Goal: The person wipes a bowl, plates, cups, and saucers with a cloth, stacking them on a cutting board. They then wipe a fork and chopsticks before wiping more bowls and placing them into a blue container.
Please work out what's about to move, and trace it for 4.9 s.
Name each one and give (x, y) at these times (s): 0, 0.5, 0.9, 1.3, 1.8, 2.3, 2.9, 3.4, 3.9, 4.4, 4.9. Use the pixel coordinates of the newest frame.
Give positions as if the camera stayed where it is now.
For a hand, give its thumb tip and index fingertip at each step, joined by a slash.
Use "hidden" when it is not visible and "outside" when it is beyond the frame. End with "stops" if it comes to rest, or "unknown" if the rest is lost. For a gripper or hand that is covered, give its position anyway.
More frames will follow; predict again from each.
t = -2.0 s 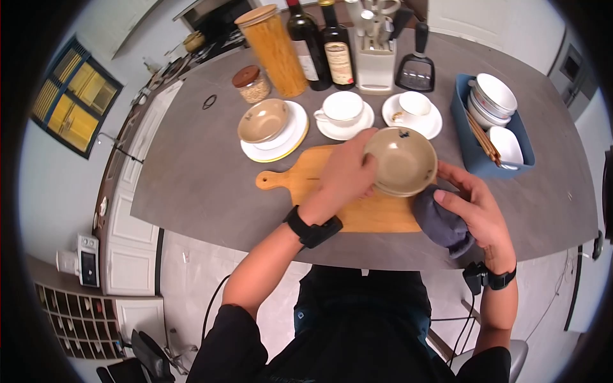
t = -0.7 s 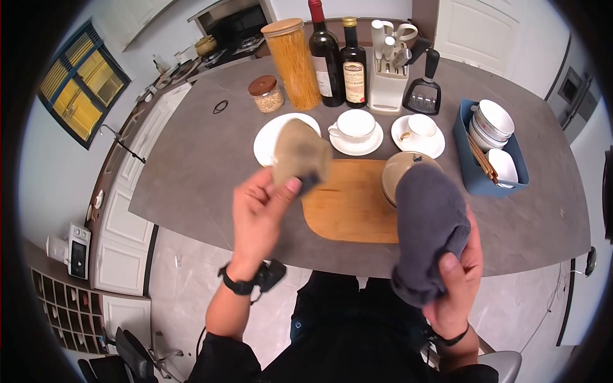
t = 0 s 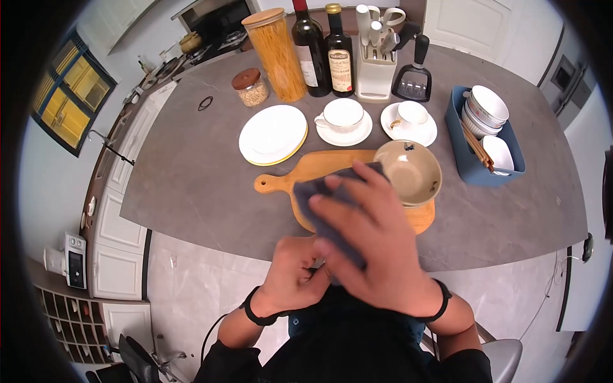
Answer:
dark gray cloth: (330, 206) (391, 203) (341, 219) (355, 200) (383, 208) (374, 268) (340, 220) (367, 294) (332, 230) (393, 293) (459, 231)
tan ceramic bowl: (311, 181) (332, 204) (308, 193) (318, 198) (334, 196) (317, 235) (323, 239) (334, 239) (339, 283) (305, 231) (414, 175)
left hand: (342, 261)/(337, 257) (289, 252)/(307, 211) (297, 243)/(323, 208) (294, 243)/(323, 211) (331, 245)/(350, 221) (344, 270)/(290, 181) (300, 279)/(316, 203) (350, 286)/(331, 192) (316, 321)/(335, 220) (304, 285)/(306, 209) (396, 195)/(385, 145)
right hand: (333, 235)/(325, 199) (400, 172)/(369, 154) (324, 252)/(347, 189) (361, 218)/(359, 178) (386, 203)/(388, 152) (353, 220)/(344, 198) (345, 235)/(341, 221) (347, 249)/(339, 247) (348, 268)/(338, 245) (383, 262)/(379, 269) (446, 177)/(450, 207)

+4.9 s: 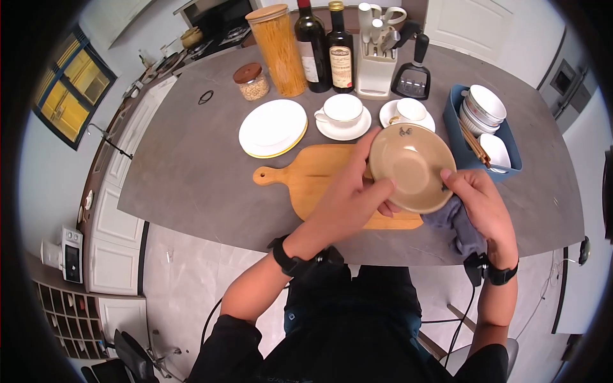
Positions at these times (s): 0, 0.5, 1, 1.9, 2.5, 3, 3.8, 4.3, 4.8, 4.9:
dark gray cloth: (456, 224) (454, 209) (462, 219) (378, 300) (288, 193) (349, 241) (356, 243) (343, 316) (282, 230) (278, 231)
white plate: (273, 127) (273, 127) (273, 127) (250, 116) (283, 246) (274, 240) (264, 245) (289, 260) stops
left hand: (395, 186)/(384, 137) (389, 170)/(388, 139) (360, 150)/(351, 127) (220, 115)/(223, 113) (271, 265)/(267, 246) (226, 294)/(232, 265) (226, 314)/(209, 292) (220, 315)/(216, 239) (231, 263)/(274, 236) (230, 268)/(275, 236)
right hand: (444, 170)/(448, 200) (432, 165)/(451, 189) (457, 176)/(456, 198) (380, 295)/(366, 272) (288, 200)/(292, 165) (352, 235)/(356, 200) (366, 245)/(373, 212) (332, 250)/(321, 247) (280, 256)/(283, 204) (279, 254)/(278, 208)

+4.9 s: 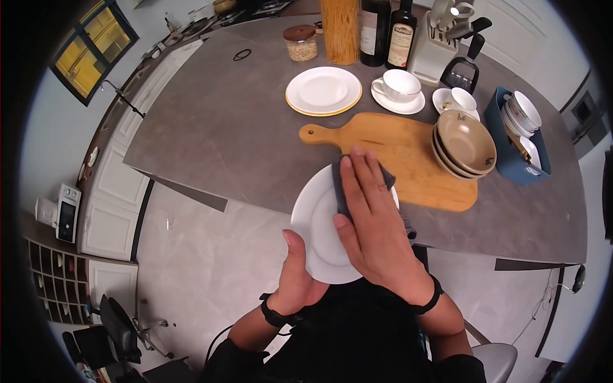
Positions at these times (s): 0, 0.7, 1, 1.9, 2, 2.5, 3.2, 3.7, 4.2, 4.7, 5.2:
dark gray cloth: (345, 187) (354, 160) (385, 194) (417, 225) (432, 239) (464, 232) (482, 275) (474, 286) (464, 250) (379, 212) (388, 198)
white plate: (337, 225) (355, 238) (340, 220) (348, 206) (356, 194) (393, 148) stops
white plate: (324, 90) (324, 90) (324, 90) (324, 90) (324, 90) (324, 90) (320, 91) (303, 83) (305, 132) (355, 215) (376, 243)
left hand: (280, 226)/(329, 197) (287, 235)/(331, 205) (249, 244)/(298, 195) (253, 193)/(299, 171) (273, 169)/(310, 157) (365, 129)/(360, 126) (302, 86)/(282, 83) (281, 82)/(269, 84) (285, 167)/(288, 143) (360, 268)/(355, 225) (364, 287)/(364, 230)
right hand: (339, 216)/(353, 159) (359, 184)/(355, 141) (376, 224)/(389, 176) (414, 242)/(412, 222) (439, 235)/(439, 215) (473, 218)/(469, 203) (499, 242)/(479, 229) (486, 252)/(462, 242) (460, 253)/(473, 211) (375, 245)/(388, 191) (398, 244)/(379, 203)

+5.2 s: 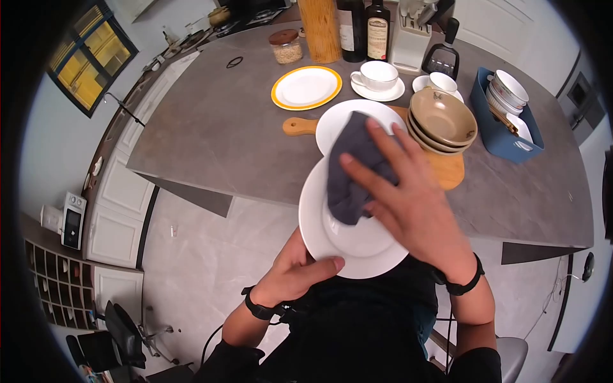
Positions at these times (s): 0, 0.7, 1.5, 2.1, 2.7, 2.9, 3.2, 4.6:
dark gray cloth: (354, 168) (378, 177) (424, 195) (351, 229) (345, 329) (414, 287) (448, 271) (450, 259)
white plate: (354, 220) (340, 201) (356, 241) (395, 278) (385, 276) (350, 204) (339, 124) (365, 134)
left hand: (339, 262)/(338, 205) (327, 266)/(322, 208) (317, 237)/(326, 212) (363, 264)/(311, 202) (354, 278)/(361, 245) (311, 192)/(303, 161) (307, 105)/(308, 105) (334, 124)/(317, 113)
right hand: (374, 218)/(342, 170) (386, 220)/(379, 166) (436, 211)/(403, 184) (410, 269)/(376, 253) (390, 267)/(339, 287) (426, 267)/(400, 282) (465, 255)/(443, 259) (470, 244)/(437, 244)

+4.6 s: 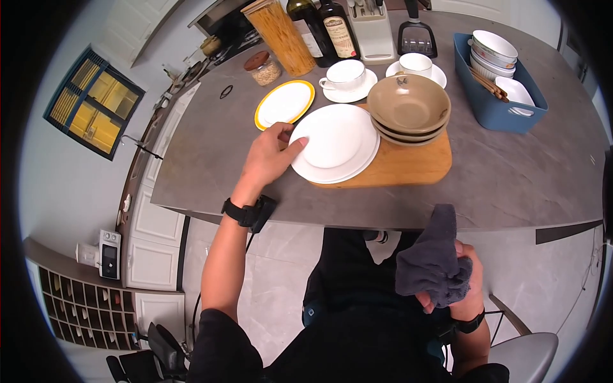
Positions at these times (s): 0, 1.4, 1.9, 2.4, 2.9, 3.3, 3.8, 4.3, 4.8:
dark gray cloth: (434, 263) (288, 241) (297, 261) (345, 206) (320, 276) (400, 249) (368, 237) (372, 286) (373, 332)
white plate: (333, 142) (287, 161) stops
yellow-rimmed white plate: (284, 104) (316, 225) (329, 235) (314, 244) (316, 226) (337, 254) (374, 303) (365, 344) (336, 280)
left hand: (302, 139)/(289, 131) (302, 281)/(299, 239) (311, 297)/(309, 257) (305, 304)/(298, 260) (254, 269)/(298, 242) (296, 267)/(311, 239) (348, 286)/(339, 245) (356, 328)/(372, 313) (302, 262)/(301, 236)
right hand: (458, 244)/(417, 248) (308, 270)/(273, 227) (319, 282)/(281, 243) (368, 237)/(332, 180) (320, 304)/(295, 279) (397, 263)/(385, 205) (386, 252)/(362, 249) (359, 320)/(341, 310) (369, 285)/(336, 315)

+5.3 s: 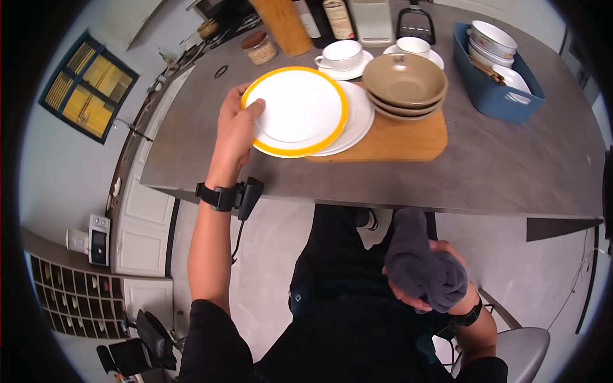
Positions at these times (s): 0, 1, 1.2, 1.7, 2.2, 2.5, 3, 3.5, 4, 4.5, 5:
dark gray cloth: (424, 266) (426, 258) (424, 258) (421, 258) (506, 214) (496, 173) (502, 180) (506, 182) (508, 183) (505, 174) (504, 177)
white plate: (359, 115) (359, 115) (359, 115) (359, 115) (359, 115) (359, 115) (359, 115) (359, 115) (359, 115) (359, 115) (305, 89)
yellow-rimmed white plate: (294, 112) (321, 114) (321, 114) (322, 113) (320, 113) (319, 113) (267, 79) (281, 78) (284, 81) (282, 81) (272, 69)
left hand: (261, 100)/(257, 89) (293, 104)/(289, 97) (295, 104)/(287, 103) (289, 104)/(279, 106) (285, 104)/(277, 109) (288, 105)/(279, 111) (240, 84)/(244, 87) (257, 81)/(255, 85) (263, 87)/(257, 88) (260, 88)/(253, 89) (293, 108)/(282, 108)
right hand: (435, 235)/(384, 270) (431, 232)/(395, 264) (429, 232)/(393, 263) (424, 234)/(390, 259) (542, 195)/(482, 185) (522, 154)/(490, 150) (523, 161)/(492, 159) (527, 164)/(484, 173) (530, 169)/(495, 170) (529, 157)/(492, 155) (527, 158)/(494, 154)

